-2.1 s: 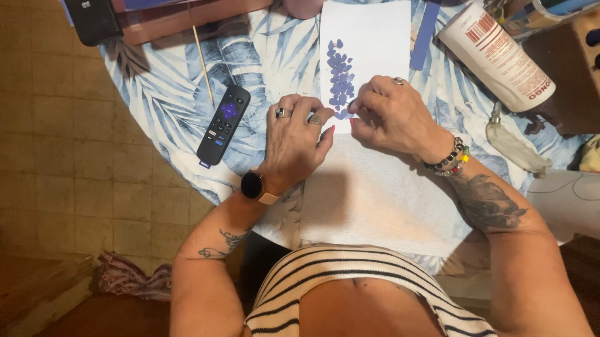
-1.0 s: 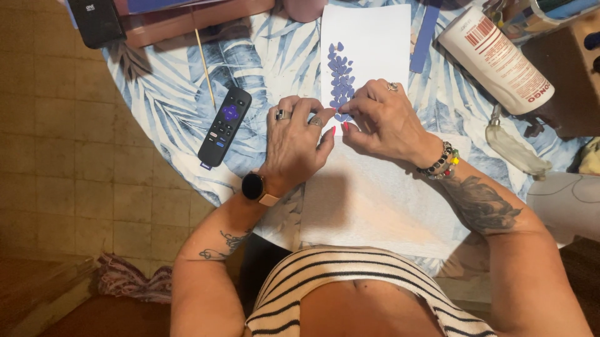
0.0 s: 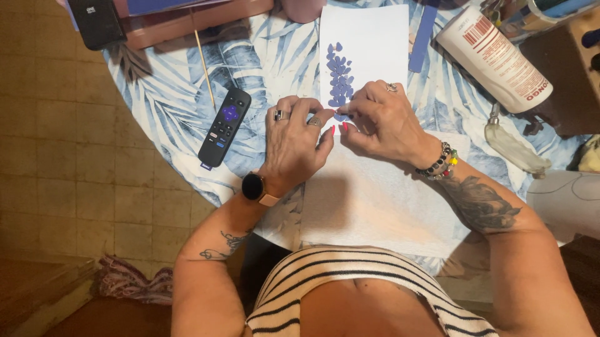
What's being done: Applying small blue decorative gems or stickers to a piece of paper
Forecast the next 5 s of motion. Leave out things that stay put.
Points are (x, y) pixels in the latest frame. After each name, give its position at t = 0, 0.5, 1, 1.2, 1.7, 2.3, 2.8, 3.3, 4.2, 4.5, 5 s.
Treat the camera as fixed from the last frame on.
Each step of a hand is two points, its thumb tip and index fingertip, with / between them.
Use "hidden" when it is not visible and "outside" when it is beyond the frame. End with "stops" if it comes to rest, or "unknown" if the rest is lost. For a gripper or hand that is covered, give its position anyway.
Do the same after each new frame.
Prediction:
small blue petal-shaped piece: (337, 111) (338, 111) (336, 112) (336, 110) (359, 163) (376, 284) (379, 287) (381, 268) hidden hidden hidden
left hand: (330, 129)/(333, 114) (327, 130)/(328, 117) (327, 130)/(328, 116) (327, 129)/(328, 115) (341, 159)/(355, 172) (376, 296)/(369, 290) (374, 317)/(378, 301) (375, 284)/(383, 286) (347, 290)/(349, 254) stops
right hand: (343, 126)/(346, 115) (346, 115)/(345, 110) (343, 112)/(343, 110) (342, 110)/(343, 108) (371, 164)/(373, 162) (405, 311)/(392, 284) (388, 296)/(379, 286) (392, 278)/(377, 275) (325, 167)/(341, 179) (387, 245)/(390, 240) (327, 176)/(336, 172)

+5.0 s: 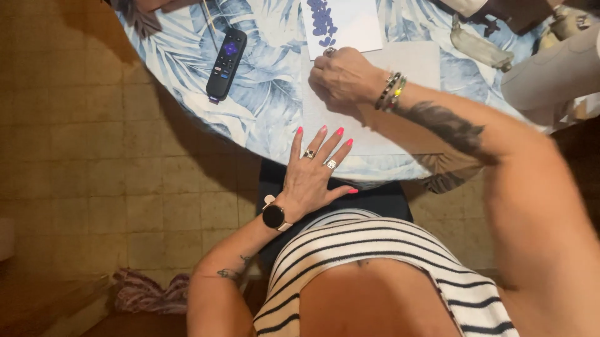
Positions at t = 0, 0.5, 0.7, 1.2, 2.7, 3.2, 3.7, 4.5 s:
left hand: (355, 190)/(353, 142) (370, 144)/(366, 120) (371, 132)/(373, 115) (370, 129)/(372, 116) (356, 174)/(355, 143) (358, 181)/(355, 142) (372, 141)/(378, 121) (371, 132)/(374, 116)
right hand: (320, 90)/(328, 87) (395, 123)/(393, 126) (383, 115)/(375, 128) (374, 116)/(365, 133) (365, 124)/(373, 122) (384, 143)/(386, 140) (385, 126)/(381, 139) (384, 124)/(367, 136)

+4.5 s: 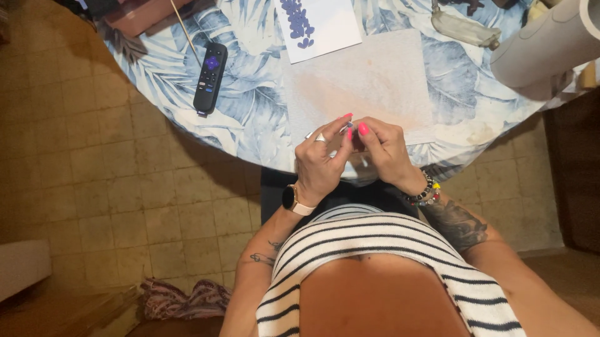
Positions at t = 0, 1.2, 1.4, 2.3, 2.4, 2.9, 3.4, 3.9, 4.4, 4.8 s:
left hand: (349, 133)/(348, 117) (347, 169)/(344, 142) (349, 174)/(344, 140) (347, 128)/(353, 107) (346, 130)/(352, 112) (346, 130)/(349, 117) (347, 170)/(343, 142) (348, 164)/(342, 140) (348, 133)/(353, 118) (348, 132)/(352, 120)
right hand: (361, 124)/(347, 137) (364, 120)/(371, 122) (309, 85)/(321, 92) (357, 114)/(354, 130) (355, 116)/(353, 131) (353, 116)/(351, 129) (286, 87)/(303, 90) (429, 125)/(420, 125) (358, 119)/(359, 131) (354, 119)/(357, 130)

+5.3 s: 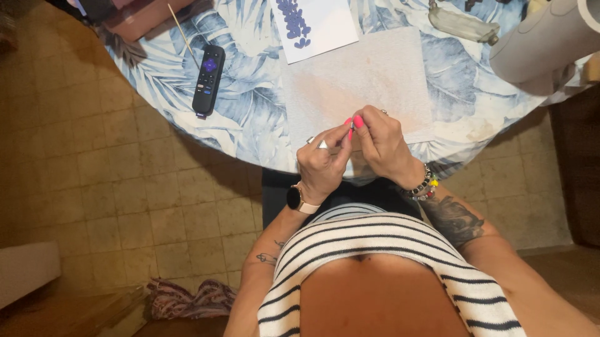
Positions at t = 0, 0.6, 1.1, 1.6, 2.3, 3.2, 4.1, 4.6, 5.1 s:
small blue petal-shaped piece: (352, 126) (353, 125) (347, 125) (346, 125) (311, 140) hidden hidden (331, 126) (322, 128)
left hand: (347, 134)/(349, 125) (349, 134)/(347, 121) (347, 132)/(345, 119) (345, 131)/(343, 120) (310, 148)/(306, 138) (309, 171)/(305, 158) (320, 179)/(313, 159) (332, 149)/(327, 120) (323, 157)/(317, 128)
right hand: (357, 119)/(354, 128) (359, 116)/(355, 129) (352, 126)/(354, 120) (352, 121)/(344, 129) (314, 136)/(312, 146) (311, 130)/(318, 126) (365, 154)/(365, 148) (333, 123)/(325, 134) (323, 130)/(325, 134)

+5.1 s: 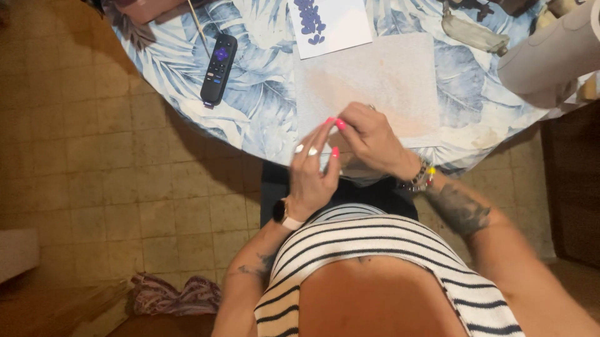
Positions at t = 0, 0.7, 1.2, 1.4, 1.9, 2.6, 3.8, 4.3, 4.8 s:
small blue petal-shaped piece: (335, 123) hidden hidden hidden (362, 110) (360, 114) outside outside (285, 10)
left hand: (335, 151)/(332, 121) (335, 174)/(329, 150) (335, 169)/(328, 146) (346, 137)/(345, 105) (361, 124)/(367, 96) (359, 124)/(363, 95) outside (262, 1)/outside outside
right hand: (337, 124)/(337, 129) (319, 133)/(329, 131) (381, 128)/(380, 126) (357, 117)/(355, 122) (366, 107)/(358, 121) (364, 107)/(356, 119) (338, 1)/outside outside (288, 9)/(280, 6)

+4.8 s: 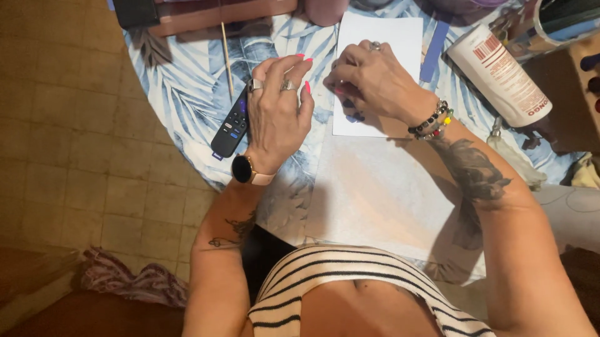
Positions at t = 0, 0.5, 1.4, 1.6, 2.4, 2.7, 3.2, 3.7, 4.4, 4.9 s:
small blue petal-shaped piece: hidden hidden (349, 110) (349, 111) (364, 113) (359, 110) (362, 110) (376, 150) (398, 267) (395, 260)
left hand: (302, 85)/(309, 61) (303, 87)/(310, 63) (335, 134)/(332, 130) (335, 135)/(333, 129) (335, 136)/(334, 130) (334, 135)/(332, 129) (333, 133)/(335, 125) (352, 154)/(359, 145) (399, 266)/(395, 266) (393, 273)/(385, 268)
right hand: (337, 88)/(329, 81) (337, 85)/(333, 80) (353, 115)/(357, 111) (354, 115)/(357, 111) (374, 120)/(374, 111) (369, 115)/(368, 111) (365, 117)/(369, 111) (380, 153)/(387, 148) (425, 253)/(417, 249) (401, 257)/(388, 255)

